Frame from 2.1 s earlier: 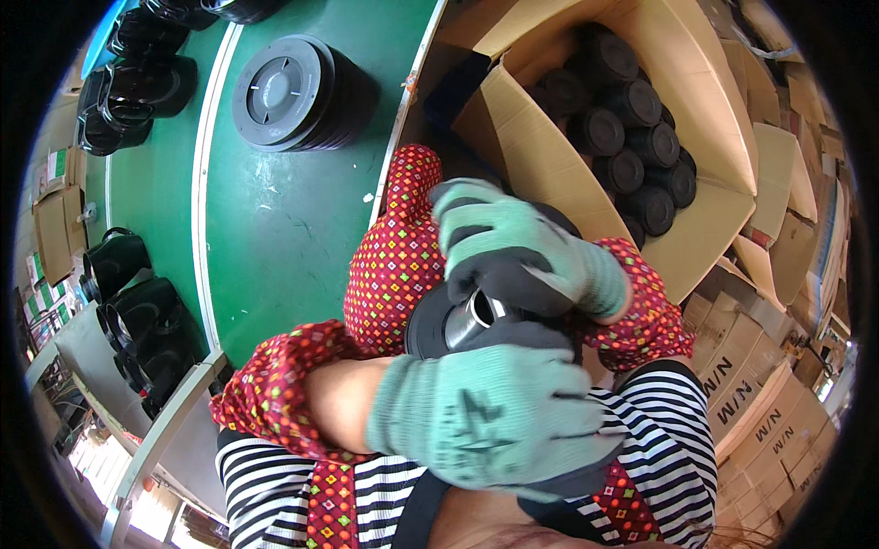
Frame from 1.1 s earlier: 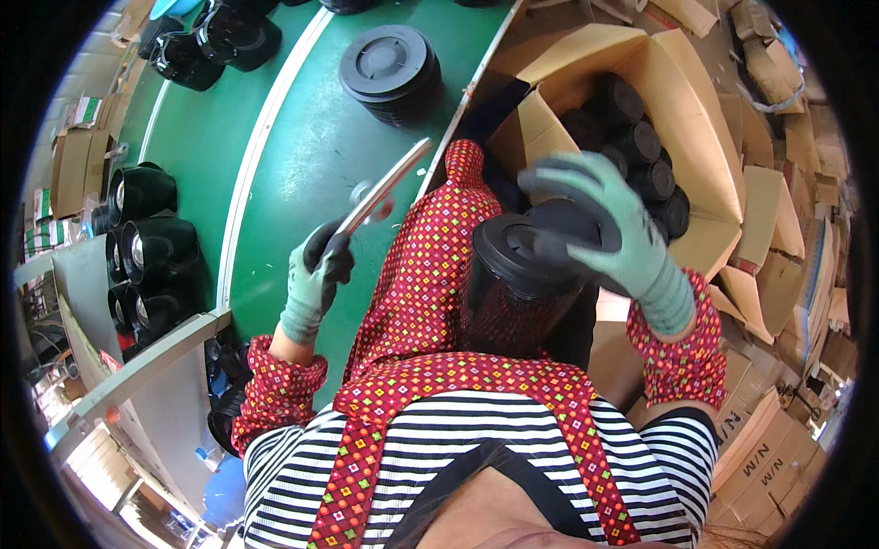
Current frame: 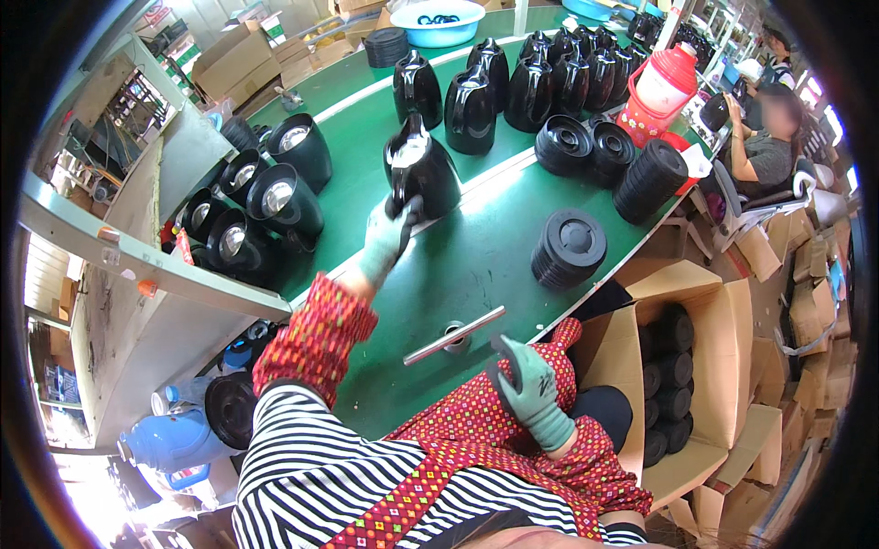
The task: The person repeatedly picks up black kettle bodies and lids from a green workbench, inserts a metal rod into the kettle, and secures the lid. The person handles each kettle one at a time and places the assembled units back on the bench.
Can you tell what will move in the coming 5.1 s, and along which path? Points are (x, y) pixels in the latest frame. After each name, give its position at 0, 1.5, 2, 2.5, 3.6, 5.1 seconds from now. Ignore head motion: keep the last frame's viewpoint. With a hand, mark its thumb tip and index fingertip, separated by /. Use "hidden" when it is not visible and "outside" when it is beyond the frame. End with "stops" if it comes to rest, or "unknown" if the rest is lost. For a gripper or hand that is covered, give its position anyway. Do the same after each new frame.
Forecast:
glossy black kettle body: (423, 172) (460, 136) stops
glossy black kettle body: (301, 151) (419, 248) (550, 368) (497, 366) (538, 410) (566, 457)
round black plastic lid: (575, 237) (575, 237) (575, 237) (575, 237) (613, 430) hidden
left hand: (418, 200)/(417, 200) (394, 290)/(408, 264) (454, 324)/(460, 286) (491, 369)/(513, 326) (507, 352)/(550, 364) (539, 357)/(550, 315)
right hand: (497, 367)/(504, 335) (479, 289)/(496, 252) (599, 398)/(582, 370) (553, 371)/(528, 341) (579, 462)/(624, 379) (629, 474)/(648, 425)

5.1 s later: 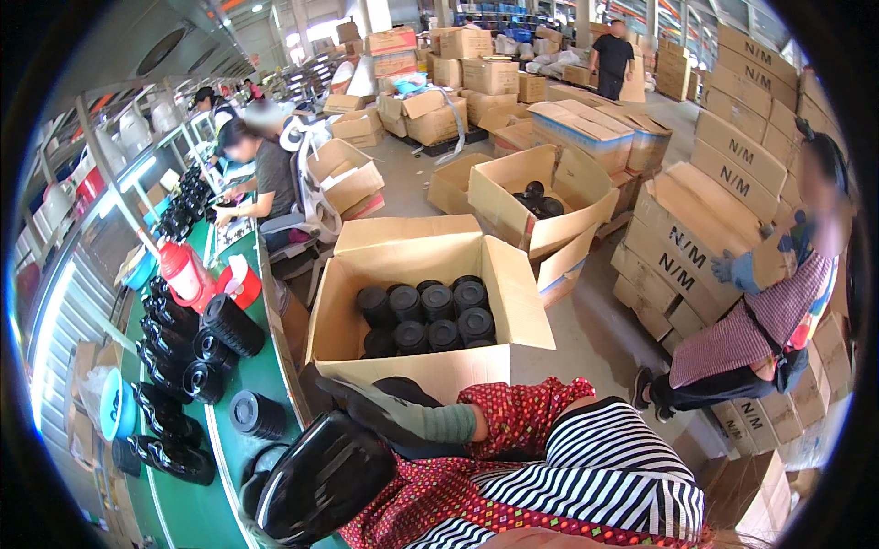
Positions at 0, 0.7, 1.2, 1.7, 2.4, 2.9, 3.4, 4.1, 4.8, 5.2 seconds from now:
metal T-handle wrench: (300, 515) (300, 515) (300, 515) (300, 515) (300, 515) (300, 504) (265, 439) (298, 421) (303, 428) (311, 430)
glossy black kettle body: (323, 478) (341, 481) (329, 470) (311, 487) (380, 460) (367, 465) (336, 455) stops
round black plastic lid: hidden hidden hidden hidden hidden (343, 438) (302, 439) (302, 434) (301, 430) (311, 438)
left hand: (274, 475)/(254, 460) (284, 441)/(260, 425) (294, 451)/(268, 435) (330, 454)/(304, 436) (333, 475)/(304, 458) (319, 529)/(293, 518) (286, 481)/(265, 447) (360, 403)/(350, 392) (300, 468)/(312, 460) (315, 435)/(285, 401)
right hand: (349, 425)/(319, 406) (377, 501)/(310, 440) (345, 449)/(311, 414) (333, 495)/(280, 443) (333, 443)/(333, 441) (336, 436)/(332, 443) (305, 424)/(271, 420) (303, 431)/(294, 436) (324, 441)/(312, 435) (331, 436)/(303, 424)

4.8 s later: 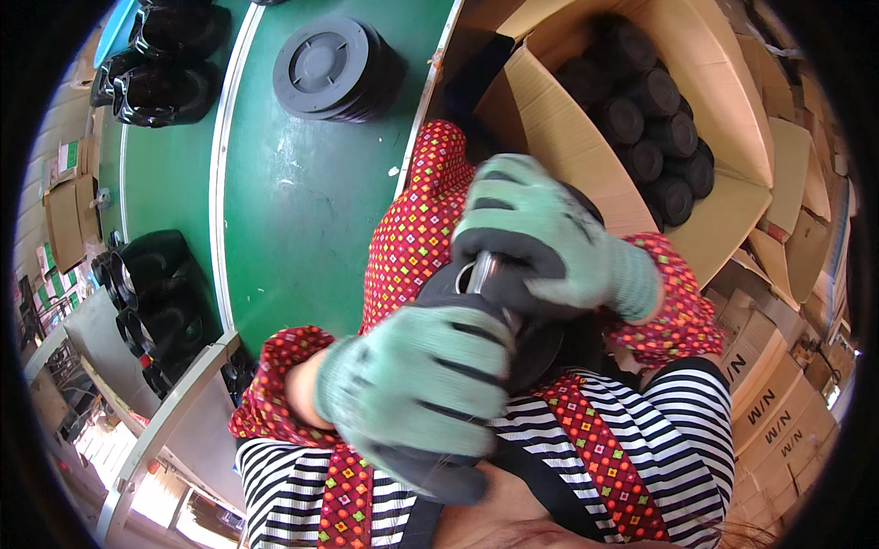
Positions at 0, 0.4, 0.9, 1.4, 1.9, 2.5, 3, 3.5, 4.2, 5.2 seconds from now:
metal T-handle wrench: (483, 279) (488, 276) (493, 272) (498, 244) (334, 243) (313, 270) stops
glossy black kettle body: (515, 350) (515, 350) (515, 350) (515, 350) (497, 349) (199, 248) (132, 121) (118, 127) stops
glossy black kettle body: (148, 265) (148, 265) (148, 265) (148, 265) (148, 265) (148, 265) (148, 265) (138, 258) (224, 269) (319, 268)
round black plastic lid: (488, 313) (486, 324) (483, 335) (493, 311) (512, 288) hidden hidden hidden hidden hidden
left hand: (459, 486)/(478, 439) (516, 368)/(516, 218) (447, 302)/(450, 247) (436, 238)/(442, 209) (331, 276)/(302, 251) (245, 304)/(237, 282) (148, 126)/(150, 128) (157, 217)/(120, 242) (246, 339)/(214, 330) (355, 329)/(333, 255)
right hand: (487, 303)/(467, 251) (505, 292)/(473, 225) (503, 324)/(520, 244) (533, 291)/(550, 200) (545, 334)/(555, 249) (350, 202)/(341, 176) (354, 269)/(335, 230) (358, 263)/(333, 237) (236, 272)/(238, 155) (315, 147)/(292, 72)

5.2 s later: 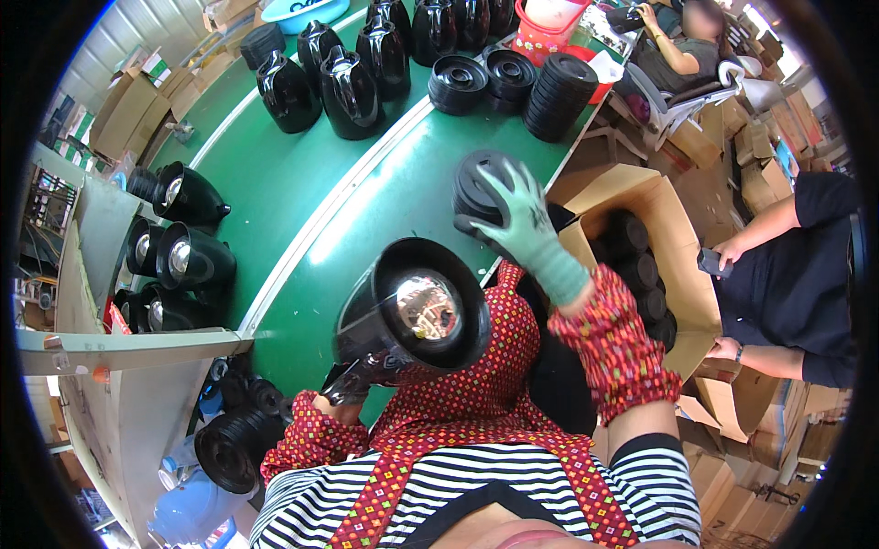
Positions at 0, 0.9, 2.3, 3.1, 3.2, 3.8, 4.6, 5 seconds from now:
metal T-handle wrench: (406, 310) (406, 310) (406, 310) (406, 310) (406, 310) (406, 301) (406, 292) (556, 289)
glossy black kettle body: (405, 313) (464, 341) (492, 370) (522, 379) (522, 381) (548, 343) (539, 388) (574, 380)
round black plastic lid: (485, 185) (546, 336) hidden (625, 412) (629, 415) (586, 376) (548, 342) (582, 342)
left hand: (427, 366)/(426, 307) (446, 384)/(449, 334) (461, 379)/(452, 291) (478, 308)/(482, 287) (474, 308)/(478, 286) (502, 348)/(523, 318) (382, 318)/(390, 279) (489, 328)/(518, 270)
right hand: (465, 226)/(474, 172) (540, 386)/(549, 280) (564, 315)/(546, 284) (578, 461)/(616, 395) (588, 454)/(626, 385) (601, 318)/(591, 287) (562, 355)/(563, 348) (590, 311)/(584, 270)

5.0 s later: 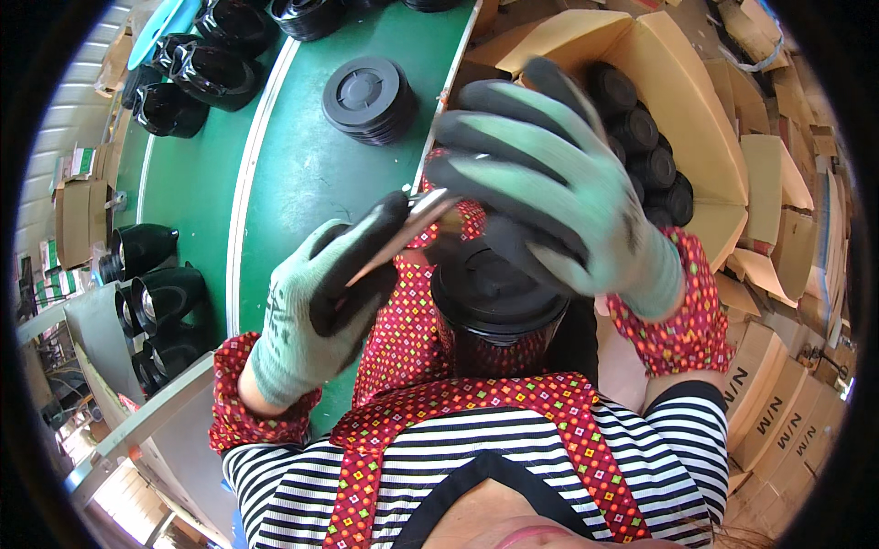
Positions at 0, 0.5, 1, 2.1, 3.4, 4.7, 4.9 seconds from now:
metal T-handle wrench: (419, 224) (465, 232) (511, 241) (526, 234) (516, 240) (332, 250) (322, 260)
glossy black kettle body: (500, 329) (500, 329) (500, 329) (500, 329) (500, 329) (493, 309) (448, 228)
round black plastic lid: (499, 281) (505, 283) (512, 285) (520, 277) (499, 254) (507, 220) hidden
left hand: (382, 286)/(387, 203) (571, 351)/(598, 300) (403, 309)/(455, 326) (497, 229)/(524, 168) (547, 405)/(589, 368) (336, 287)/(292, 265) (403, 350)/(340, 276)
right hand: (507, 226)/(466, 173) (491, 219)/(478, 179) (515, 271)/(513, 211) (576, 265)/(552, 199) (514, 231)/(499, 215) (542, 260)/(539, 201) (553, 115)/(510, 101)

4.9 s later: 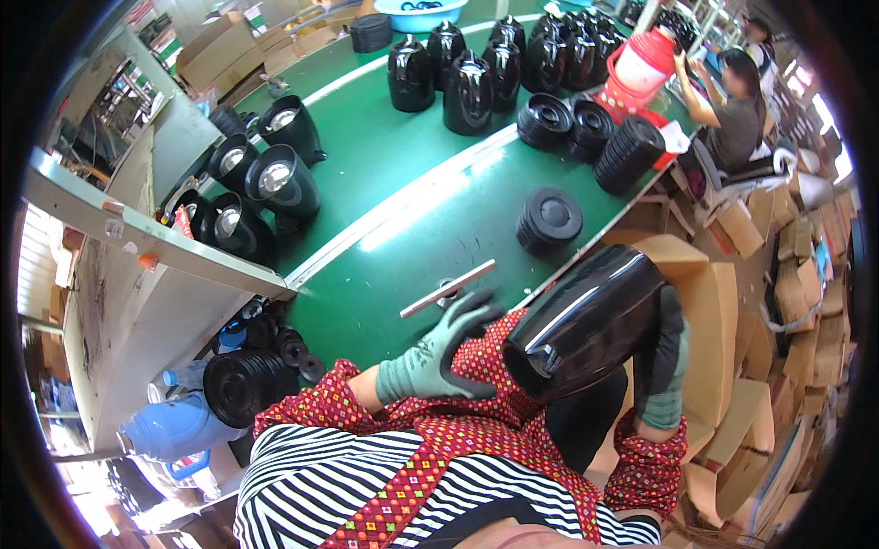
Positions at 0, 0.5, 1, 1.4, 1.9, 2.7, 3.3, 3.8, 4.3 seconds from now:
glossy black kettle body: (584, 323) (422, 135) (426, 107) stops
glossy black kettle body: (290, 130) (290, 130) (290, 130) (291, 120) (377, 154) (535, 370) (456, 322) (498, 334) (547, 372)
round black plastic lid: (555, 214) (555, 214) (555, 214) (555, 214) (555, 214) (555, 214) (550, 213) (579, 333) (627, 392)
left hand: (486, 385)/(493, 307) (407, 162)/(406, 162) (379, 104)/(332, 97) (321, 115)/(292, 115) (373, 180)/(362, 155) (485, 359)/(504, 298) (452, 334)/(466, 308) (493, 372)/(515, 343) (500, 357)/(505, 318)
right hand: (666, 296)/(643, 279) (498, 318)/(501, 290) (501, 318)/(497, 301) (497, 317)/(495, 300) (501, 296)/(512, 266) (589, 381)/(573, 352) (526, 232)/(547, 189) (550, 373)/(591, 289) (624, 390)/(607, 340)

